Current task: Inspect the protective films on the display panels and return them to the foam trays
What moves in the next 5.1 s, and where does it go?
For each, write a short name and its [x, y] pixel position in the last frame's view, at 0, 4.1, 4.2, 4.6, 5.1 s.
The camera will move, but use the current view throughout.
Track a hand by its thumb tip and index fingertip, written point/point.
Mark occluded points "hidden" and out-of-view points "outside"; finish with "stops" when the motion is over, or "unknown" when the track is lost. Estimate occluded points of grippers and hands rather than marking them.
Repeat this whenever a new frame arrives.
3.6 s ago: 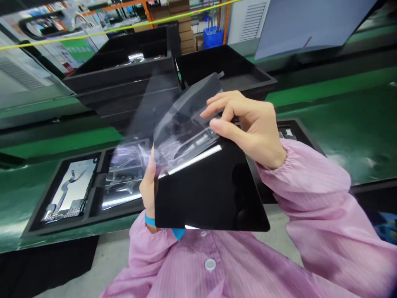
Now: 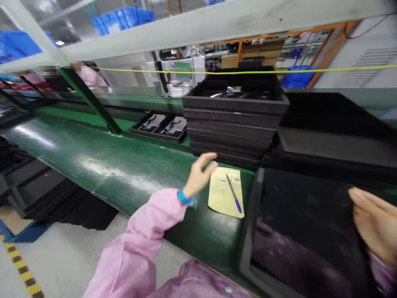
display panel with protective film: [307, 232] [345, 290] [329, 286] [314, 280] [301, 277]
left hand: [214, 161]/[212, 152] [238, 194]/[258, 193] [252, 214]/[255, 197] [255, 252]/[234, 208] [249, 254]/[225, 216]
right hand: [353, 185]/[347, 188] [394, 270]/[389, 267] outside/[383, 279] outside outside

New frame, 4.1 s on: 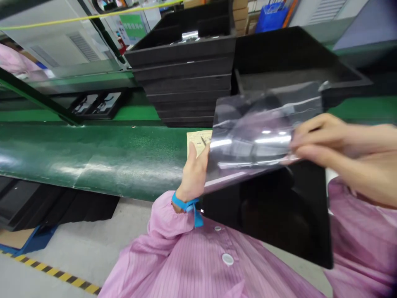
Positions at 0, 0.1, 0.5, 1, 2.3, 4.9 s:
display panel with protective film: [267, 178] [258, 180] [252, 182] [246, 184] [277, 192] hidden
display panel with protective film: hidden [326, 198] [326, 198] [326, 198] [326, 198] [296, 193]
left hand: [195, 140]/[216, 137] [209, 153]/[215, 142] [216, 181]/[203, 158] [213, 185]/[197, 167] [224, 199]/[221, 189] [260, 197]/[234, 140]
right hand: [293, 150]/[291, 150] [297, 169]/[284, 158] [310, 133]/[324, 154] [284, 211]/[281, 215] [380, 149]/[378, 179] unknown

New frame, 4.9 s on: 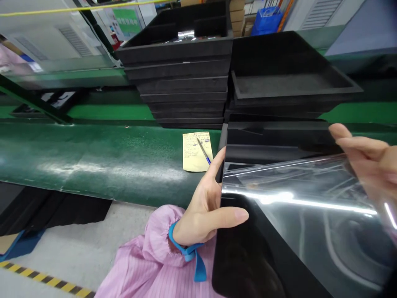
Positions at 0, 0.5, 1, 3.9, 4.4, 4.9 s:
display panel with protective film: [292, 211] [272, 182] [253, 193] [261, 186] [270, 156] [260, 169]
left hand: [254, 209]/[229, 146] [224, 199]/[208, 145] unknown

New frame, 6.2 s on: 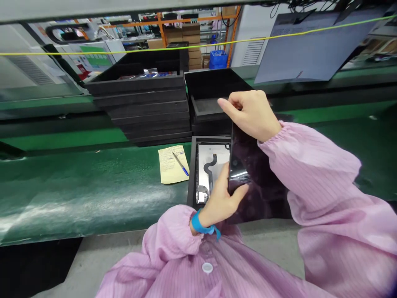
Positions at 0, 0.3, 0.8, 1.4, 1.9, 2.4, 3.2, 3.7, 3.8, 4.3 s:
display panel with protective film: [261, 170] [218, 171] [209, 187] [204, 179] [197, 160] [201, 153] [163, 174] [178, 160] [179, 158] [195, 174]
left hand: [251, 187]/[241, 156] [212, 180]/[203, 156] [199, 187]/[183, 149] [177, 166]/[179, 145] unknown
right hand: [228, 101]/[241, 112] [240, 112]/[246, 124] [262, 152]/[269, 160] [239, 175]/[222, 182] [210, 106]/[220, 118] [219, 104]/[226, 118] [233, 104]/[237, 118] unknown

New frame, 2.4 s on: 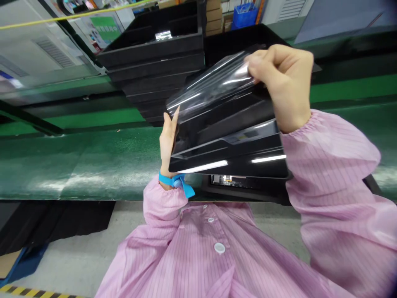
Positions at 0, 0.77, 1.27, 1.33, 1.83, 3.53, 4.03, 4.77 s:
black two-slot foam tray: [267, 170] [267, 170] [267, 170] [267, 170] [267, 170] [267, 170] [267, 170] [169, 176]
display panel with protective film: [226, 180] [226, 180] [226, 180] [226, 180] [226, 180] [226, 180] [226, 180] [135, 171]
display panel with protective film: [226, 124] [228, 127] [221, 123] [221, 123] [216, 152] [219, 133] [330, 159] [209, 167]
left hand: [171, 115]/[188, 103] [158, 104]/[182, 91] unknown
right hand: [250, 62]/[260, 80] [275, 57]/[275, 81] unknown

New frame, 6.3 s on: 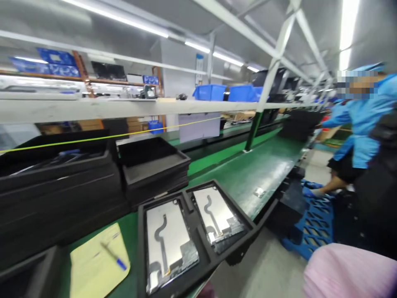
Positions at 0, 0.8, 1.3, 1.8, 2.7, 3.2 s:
display panel with protective film: [169, 242] [169, 242] [170, 242] [198, 233] [177, 264] [152, 297]

